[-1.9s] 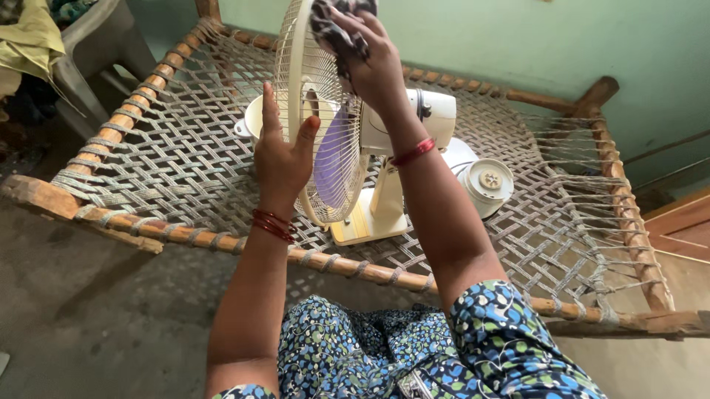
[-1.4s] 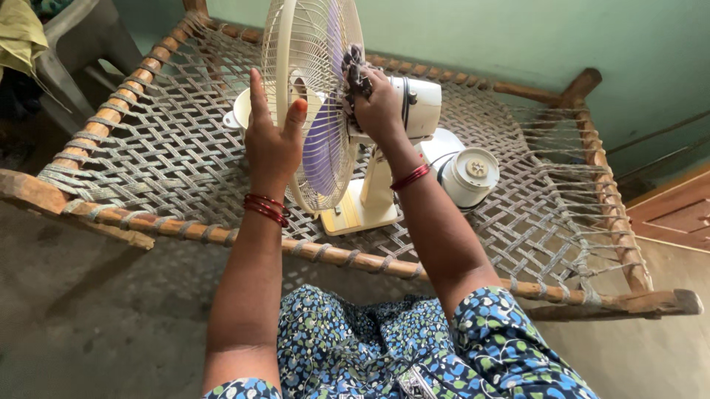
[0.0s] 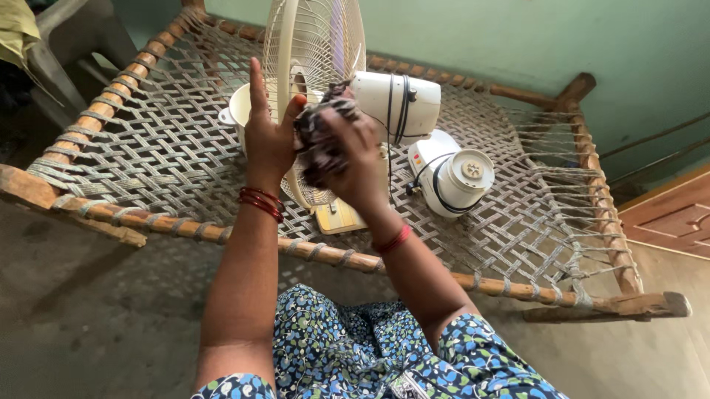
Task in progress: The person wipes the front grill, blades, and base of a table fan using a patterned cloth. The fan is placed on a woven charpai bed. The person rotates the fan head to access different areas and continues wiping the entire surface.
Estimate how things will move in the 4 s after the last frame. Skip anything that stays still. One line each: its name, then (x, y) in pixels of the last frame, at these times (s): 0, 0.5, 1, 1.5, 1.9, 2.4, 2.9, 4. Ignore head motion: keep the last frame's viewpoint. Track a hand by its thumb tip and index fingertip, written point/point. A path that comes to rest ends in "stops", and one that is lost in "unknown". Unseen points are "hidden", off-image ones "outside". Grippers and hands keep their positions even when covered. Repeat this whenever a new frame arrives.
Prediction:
dark patterned cloth: (322, 135) (343, 126) (363, 125) (312, 174) (350, 183) (348, 164) (323, 207) (322, 184)
left hand: (301, 105)/(250, 65) (301, 103)/(253, 64) (304, 110)/(252, 71) (306, 119)/(257, 80) (300, 117)/(254, 77) stops
right hand: (319, 161)/(329, 122) (345, 131)/(349, 103) (369, 106)/(368, 107) (304, 200)/(306, 180) (348, 192)/(356, 180) (333, 180)/(337, 167) (321, 208)/(324, 195) (311, 204)/(324, 173)

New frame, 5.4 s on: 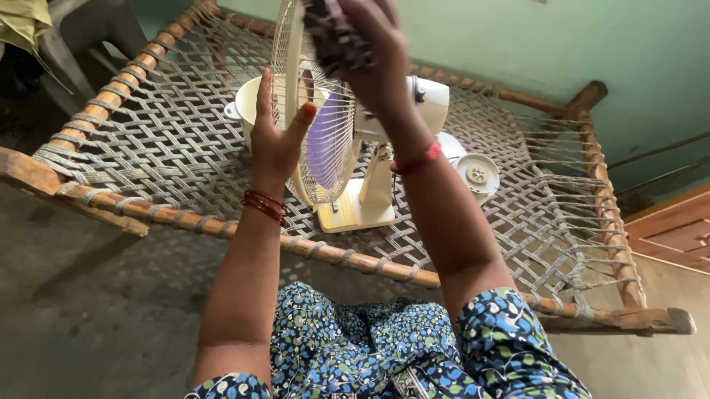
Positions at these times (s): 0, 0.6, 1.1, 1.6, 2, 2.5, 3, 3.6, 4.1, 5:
dark patterned cloth: (336, 37) (366, 91) (378, 35) (300, 20) (359, 61) (344, 92) (362, 147) (359, 166) (311, 204) (339, 196)
left hand: (311, 111)/(266, 72) (310, 111)/(266, 73) (310, 115)/(263, 74) (313, 124)/(271, 83) (313, 119)/(270, 81) (318, 115)/(271, 77) (314, 114)/(269, 77) (317, 124)/(274, 92) (306, 119)/(268, 91) (305, 119)/(266, 92)
right hand: (323, 62)/(334, 18) (357, 102)/(358, 77) (374, 36)/(374, 26) (310, 25)/(307, 5) (355, 85)/(360, 57) (336, 125)/(341, 88) (351, 167)/(356, 141) (349, 167)/(374, 144) (318, 222)/(316, 189) (339, 204)/(340, 191)

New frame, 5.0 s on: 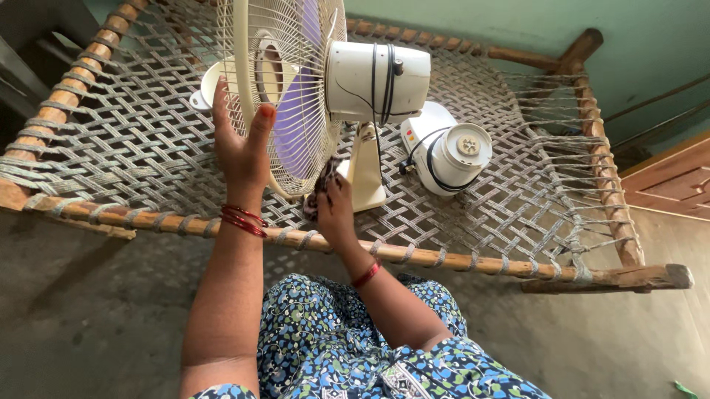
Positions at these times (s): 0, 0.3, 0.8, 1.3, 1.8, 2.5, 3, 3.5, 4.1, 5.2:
dark patterned cloth: (323, 185) (333, 194) (321, 203) (348, 152) (359, 170) (351, 199) (361, 182) (367, 191) (339, 206) (335, 204)
table fan with purple blades: (322, 89) (318, 84) (327, 89) (326, 89) (325, 88) (322, 92) (322, 99) (329, 97) (329, 112) (321, 119)
left hand: (266, 111)/(224, 82) (270, 137)/(227, 98) (309, 182)/(237, 133) (309, 174)/(248, 128) (306, 179)/(249, 134) (298, 196)/(245, 156) (325, 205)/(298, 187) (329, 199)/(308, 184) (327, 203)/(305, 189) (346, 243)/(322, 208)
right hand: (323, 194)/(323, 180) (339, 191)/(339, 176) (322, 209)/(326, 187) (345, 160)/(346, 148) (358, 170)/(360, 157) (351, 211)/(352, 194) (358, 191)/(357, 178) (362, 196)/(366, 193) (339, 216)/(336, 211) (345, 215)/(343, 207)

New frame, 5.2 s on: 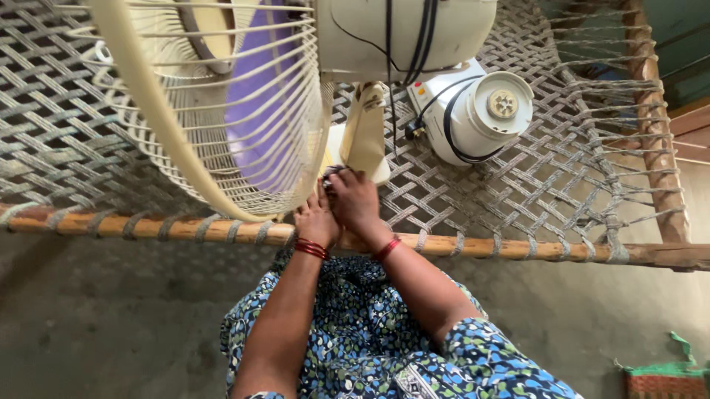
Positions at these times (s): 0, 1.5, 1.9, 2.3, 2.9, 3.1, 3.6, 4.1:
dark patterned cloth: (333, 175) (368, 169) stops
table fan with purple blades: (311, 60) (314, 68) (306, 74) (303, 73) stops
left hand: (346, 219)/(316, 178) (353, 198)/(343, 173) (352, 198)/(344, 174) (354, 197)/(345, 175) (357, 197)/(346, 176) (357, 197)/(345, 175) (355, 193)/(346, 180) (348, 179)/(331, 169)
right hand: (345, 189)/(342, 179) (370, 185)/(362, 169) stops

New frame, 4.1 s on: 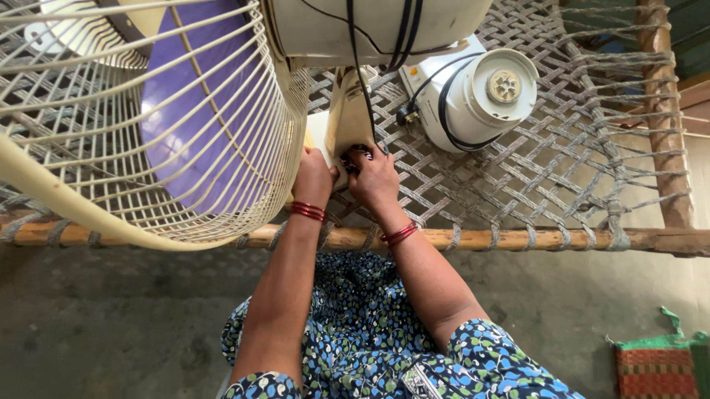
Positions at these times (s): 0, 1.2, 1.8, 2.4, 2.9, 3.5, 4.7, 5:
table fan with purple blades: (277, 58) (271, 50) (265, 48) (262, 46) (261, 47) stops
left hand: (334, 169)/(315, 159) (331, 169)/(312, 159) (323, 161)/(317, 158) (323, 178)/(326, 166) (323, 178)/(325, 167) (325, 175)/(322, 150) (338, 146)/(317, 123) (338, 144)/(316, 123)
right hand: (352, 173)/(349, 154) (353, 172)/(349, 153) (353, 170)/(350, 152) (353, 172)/(351, 149) (352, 171)/(350, 150) (358, 155)/(361, 135) (350, 182)/(347, 167) (351, 182)/(347, 166)

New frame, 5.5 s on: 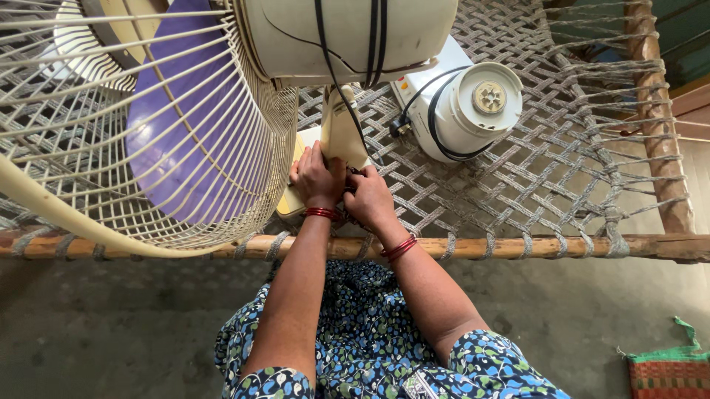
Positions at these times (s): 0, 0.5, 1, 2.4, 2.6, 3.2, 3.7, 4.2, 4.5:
dark patterned cloth: (352, 178) (351, 178) hidden hidden hidden (308, 183) (336, 178) stops
table fan with purple blades: (257, 71) (262, 69) (270, 57) (273, 45) (274, 49) (279, 34) (264, 48) (254, 63) (252, 65)
left hand: (342, 152)/(319, 140) (333, 162)/(317, 142) (296, 191)/(287, 178) (304, 201)/(291, 188) (308, 207)/(288, 186) (305, 191)/(287, 165) (284, 156)/(266, 131) (283, 143)/(268, 120) (290, 143)/(276, 119)
right hand: (348, 193)/(347, 180) (348, 192)/(346, 176) (283, 161)/(283, 141) (282, 153)/(282, 147) (281, 126)/(276, 130) (317, 190)/(314, 183) (349, 188)/(340, 181) stops

